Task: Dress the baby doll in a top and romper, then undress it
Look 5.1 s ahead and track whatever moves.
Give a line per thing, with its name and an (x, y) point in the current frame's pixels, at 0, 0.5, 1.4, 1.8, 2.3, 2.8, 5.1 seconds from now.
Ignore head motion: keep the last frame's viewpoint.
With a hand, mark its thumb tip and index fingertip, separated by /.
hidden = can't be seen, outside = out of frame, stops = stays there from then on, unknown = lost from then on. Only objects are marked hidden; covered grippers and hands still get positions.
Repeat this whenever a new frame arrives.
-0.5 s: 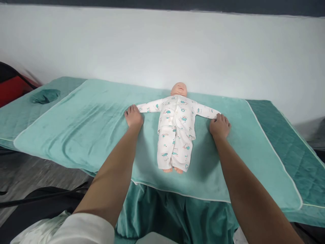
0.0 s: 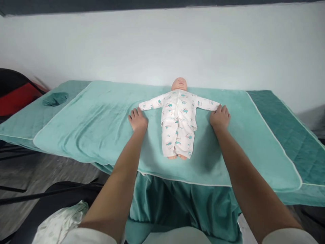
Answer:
left hand: (141, 117)/(137, 108) (141, 119)/(139, 110) (141, 118)/(141, 114) (142, 119)/(142, 115) (142, 119)/(142, 115) (142, 119)/(142, 115) (168, 109)/(167, 103)
right hand: (215, 112)/(220, 106) (199, 127)/(201, 119) (194, 139)/(195, 137) (174, 158)/(174, 155) (174, 160)/(173, 162) (183, 159)/(183, 160) unknown

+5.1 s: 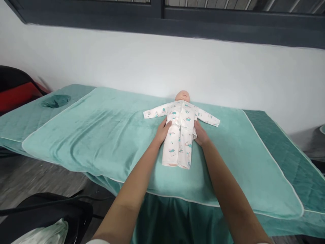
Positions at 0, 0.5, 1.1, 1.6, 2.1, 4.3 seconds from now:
baby doll in white printed pajamas: (181, 125) (181, 125) (181, 126) (180, 126) (181, 126) (194, 145)
bundle of cream baby clothes: (43, 233) (43, 233) (43, 233) (43, 233) (43, 233) (160, 180)
left hand: (171, 121)/(170, 115) (165, 130)/(168, 122) (167, 131)/(169, 126) (162, 133)/(165, 132) (167, 130)/(168, 131) (158, 166)/(141, 142)

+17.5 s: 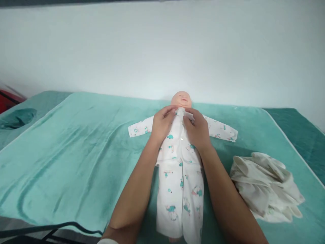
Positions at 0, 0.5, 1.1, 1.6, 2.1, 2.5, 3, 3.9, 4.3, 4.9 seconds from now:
left hand: (175, 109)/(178, 106) (179, 114)/(185, 110) stops

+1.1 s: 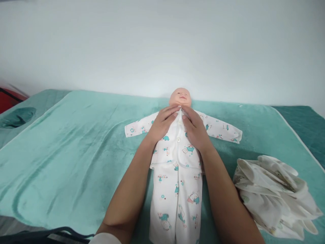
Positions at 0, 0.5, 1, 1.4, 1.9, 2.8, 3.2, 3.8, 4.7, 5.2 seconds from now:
left hand: (176, 114)/(183, 109) (176, 114)/(183, 109) (176, 114)/(183, 110) (176, 114)/(182, 110) (176, 114)/(182, 108) (176, 114)/(183, 111) (176, 115)/(184, 112) (177, 115)/(183, 111) (178, 117)/(189, 109) (176, 128)/(179, 119)
right hand: (184, 117)/(179, 106) (183, 117)/(178, 107) (182, 118)/(177, 107) (182, 118)/(177, 110) (180, 119)/(177, 107) (179, 119)/(178, 108) (182, 117)/(181, 110) (186, 117)/(183, 112) (186, 116)/(185, 107) (186, 133)/(183, 128)

